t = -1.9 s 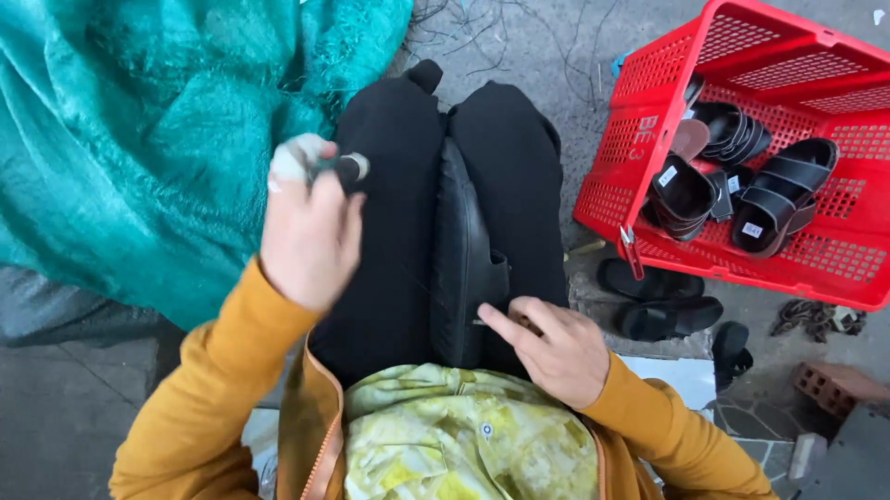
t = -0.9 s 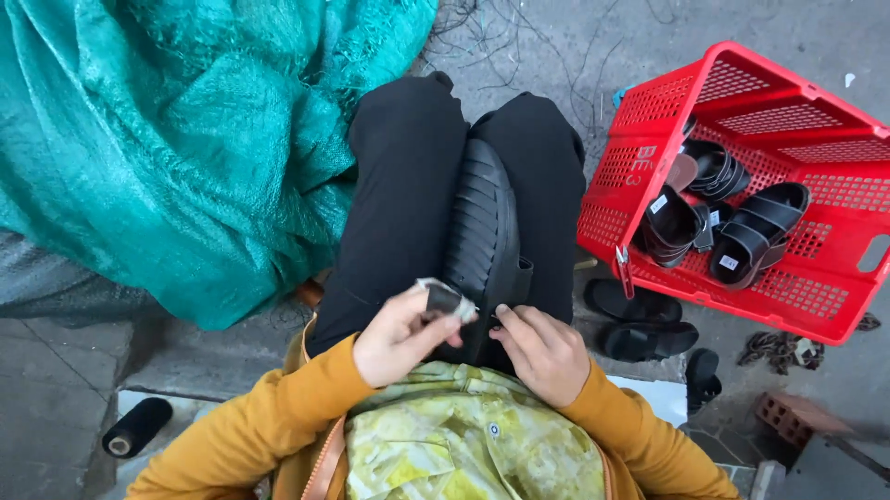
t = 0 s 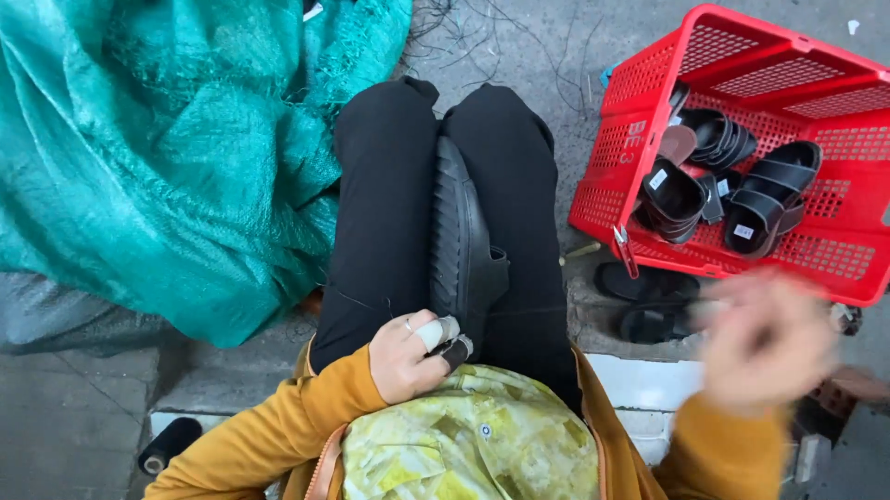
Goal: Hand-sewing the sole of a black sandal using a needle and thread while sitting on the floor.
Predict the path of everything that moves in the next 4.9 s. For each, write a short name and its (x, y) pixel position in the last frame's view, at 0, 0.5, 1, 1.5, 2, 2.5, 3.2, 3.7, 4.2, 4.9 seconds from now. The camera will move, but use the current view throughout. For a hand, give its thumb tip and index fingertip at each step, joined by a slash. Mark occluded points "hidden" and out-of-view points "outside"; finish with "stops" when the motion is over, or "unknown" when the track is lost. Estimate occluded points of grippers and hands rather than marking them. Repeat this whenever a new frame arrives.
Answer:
black sandal with ridged sole: (463, 239) (467, 236) (467, 247) (469, 244) (468, 246) (461, 238) (465, 256) (465, 256) (459, 257) (468, 251)
wooden-handled sewing awl: (544, 342) (541, 357) (513, 304) (484, 303) (494, 308) (557, 324) (563, 324) (547, 310) (515, 318) (482, 309)
thin black thread: (373, 306) (370, 283) (367, 261) (363, 238) (443, 297) (373, 297) (407, 309) (382, 270) (374, 278) (352, 303)
left hand: (462, 354)/(466, 347) (442, 274)/(465, 287) (434, 270)/(434, 216) (472, 328)/(457, 261) (450, 324)/(446, 286) (476, 344)/(469, 299) (215, 331)/(190, 314) (149, 259)/(135, 244) (401, 319)/(396, 274) (454, 337)/(442, 284)
right hand: (757, 313)/(721, 295) (515, 351)/(504, 332) (516, 313)/(477, 290) (480, 310)/(474, 297) (488, 323)/(484, 297) (550, 348)/(537, 330) (529, 326)/(524, 303) (519, 309)/(507, 299) (509, 322)/(474, 299) (479, 321)/(478, 300)

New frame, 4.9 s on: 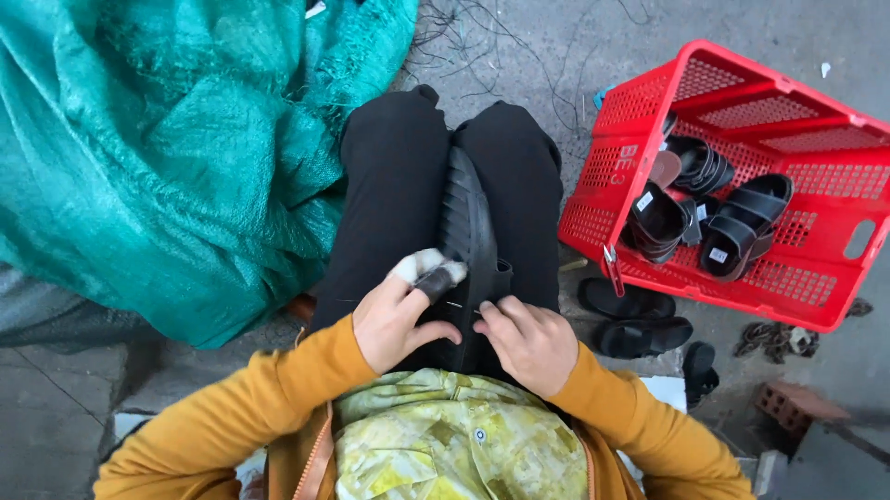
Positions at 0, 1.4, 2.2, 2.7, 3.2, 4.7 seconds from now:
wooden-handled sewing awl: (487, 311) (504, 352) (498, 317) (515, 304) (487, 304) (515, 325)
thin black thread: (356, 300) (358, 311) (367, 257) (372, 224) (450, 297) (375, 283)
left hand: (457, 338)/(449, 284) (454, 344)/(460, 337) (393, 149)/(391, 175) (466, 317)/(459, 250) (456, 348)/(438, 328) (466, 332)/(480, 322)
right hand: (482, 323)/(484, 302) (539, 358)/(532, 349) (500, 316)/(482, 293) (509, 301)/(476, 280) (487, 311)/(476, 287) (524, 336)/(512, 323)

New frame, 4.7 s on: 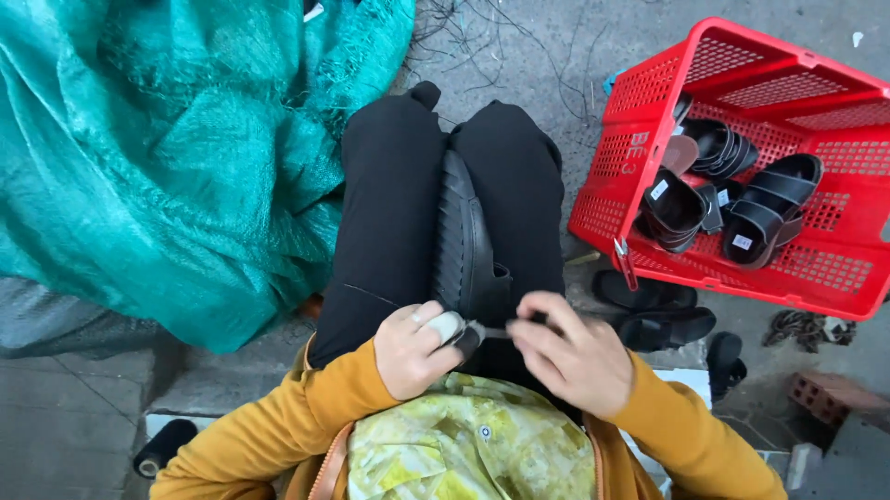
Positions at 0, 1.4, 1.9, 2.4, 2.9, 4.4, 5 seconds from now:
wooden-handled sewing awl: (517, 332) (520, 350) (518, 309) (516, 315) (485, 301) (504, 313) (516, 292)
thin black thread: (373, 294) hidden hidden (361, 239) (448, 298) (452, 309) (415, 254)
left hand: (467, 342)/(480, 332) (442, 328)/(447, 338) (383, 226)/(393, 190) (458, 327)/(449, 263) (447, 346)/(428, 342) (450, 324)/(430, 308) (382, 200)/(380, 171)
right hand: (528, 343)/(515, 330) (506, 354)/(504, 310) (519, 321)/(489, 292) (516, 322)/(481, 291) (490, 321)/(485, 296) (504, 350)/(509, 290) (512, 302)/(475, 278)

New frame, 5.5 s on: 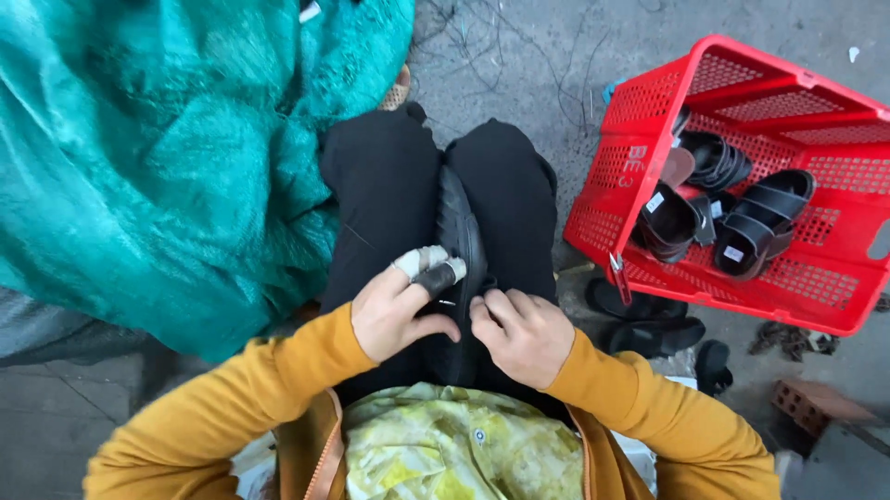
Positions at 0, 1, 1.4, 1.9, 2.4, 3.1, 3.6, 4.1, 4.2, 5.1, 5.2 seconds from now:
wooden-handled sewing awl: (481, 308) (551, 338) (535, 331) (514, 322) (506, 318) (520, 305) (503, 304) (511, 309) (511, 308) (499, 311) (502, 313)
thin black thread: (362, 237) (385, 303) (536, 320) (364, 306) (462, 316) (406, 281) (364, 254) (355, 272) (353, 276) (338, 306) (336, 306)
left hand: (466, 332)/(455, 264) (476, 337)/(494, 319) (473, 354)/(464, 345) (464, 355)/(468, 347) (442, 331)/(436, 328) (441, 288)/(441, 235) (466, 328)/(453, 269) (469, 338)/(462, 269) (471, 336)/(462, 270) (437, 317)/(439, 298) (437, 310)/(432, 289)
right hand: (482, 313)/(467, 297) (563, 351)/(524, 329) (756, 347)/(707, 334) (514, 329)/(504, 313) (508, 349)/(511, 291) (518, 316)/(482, 292) (496, 315)/(477, 297) (508, 332)/(491, 307) (518, 328)/(491, 303) (488, 322)/(480, 305) (488, 322)/(478, 305)

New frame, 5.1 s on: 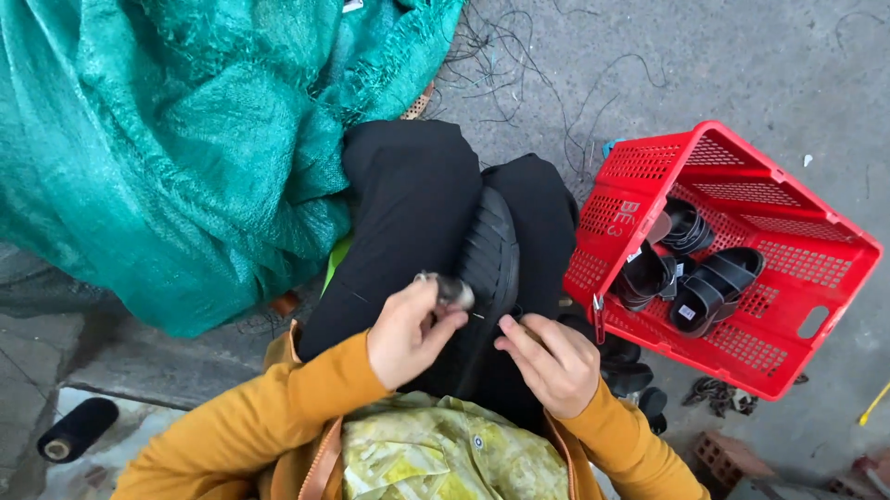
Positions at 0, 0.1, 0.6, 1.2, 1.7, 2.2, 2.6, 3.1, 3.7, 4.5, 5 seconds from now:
wooden-handled sewing awl: (520, 329) (524, 331) (526, 327) (545, 344) (527, 346) (531, 359) (528, 345) (549, 324) (508, 323) (525, 324) (547, 309)
thin black thread: (362, 297) (358, 296) (473, 314) (371, 309) (403, 304) (483, 336) (477, 239) (413, 233) (474, 313) (407, 274) (498, 303)
left hand: (459, 325)/(467, 307) (458, 318)/(460, 296) (467, 360)/(459, 350) (474, 353)/(477, 319) (488, 367)/(497, 362) (470, 337)/(454, 331) (465, 128)/(453, 162) (486, 329)/(488, 272) (474, 357)/(455, 350) (489, 338)/(489, 335) (481, 319)/(458, 286)
right hand: (504, 337)/(506, 320) (506, 337)/(506, 320) (511, 336)/(513, 318) (536, 351)/(516, 320) (542, 364)/(535, 344) (518, 359)/(529, 318) (535, 334)/(514, 314) (546, 332)/(514, 300) (503, 339)/(509, 317) (532, 339)/(525, 323) (547, 334)/(564, 298)

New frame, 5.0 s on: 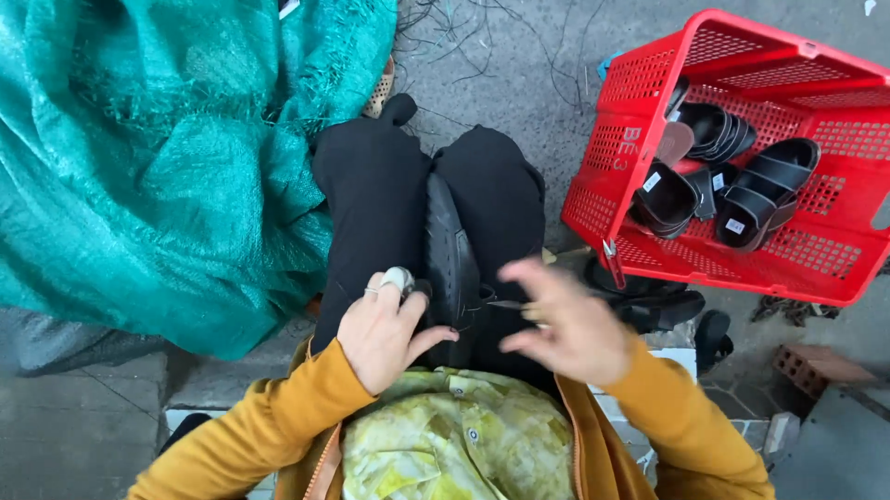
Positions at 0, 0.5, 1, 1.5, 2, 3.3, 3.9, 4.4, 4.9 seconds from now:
wooden-handled sewing awl: (523, 307) (512, 335) (506, 300) (475, 306) (475, 308) (489, 304) (577, 301) (819, 303) (537, 345)
thin black thread: (470, 308) (444, 256) (437, 270) (430, 285) (424, 298) (444, 324) (511, 304) (519, 300) (458, 323)
left hand: (457, 327)/(428, 297) (387, 123)/(411, 168) (454, 319)/(438, 268) (438, 349)/(419, 346) (443, 344)/(408, 292) (432, 368)/(436, 365) (472, 314)/(477, 292) (470, 344)/(460, 338) (424, 239)/(445, 249)
right hand: (533, 329)/(534, 296) (493, 312)/(472, 296) (502, 305)/(465, 286) (479, 316)/(477, 294) (478, 319)/(470, 297) (479, 313)/(471, 291) (583, 318)/(532, 301) (706, 361)/(725, 329) (506, 325)/(486, 314)

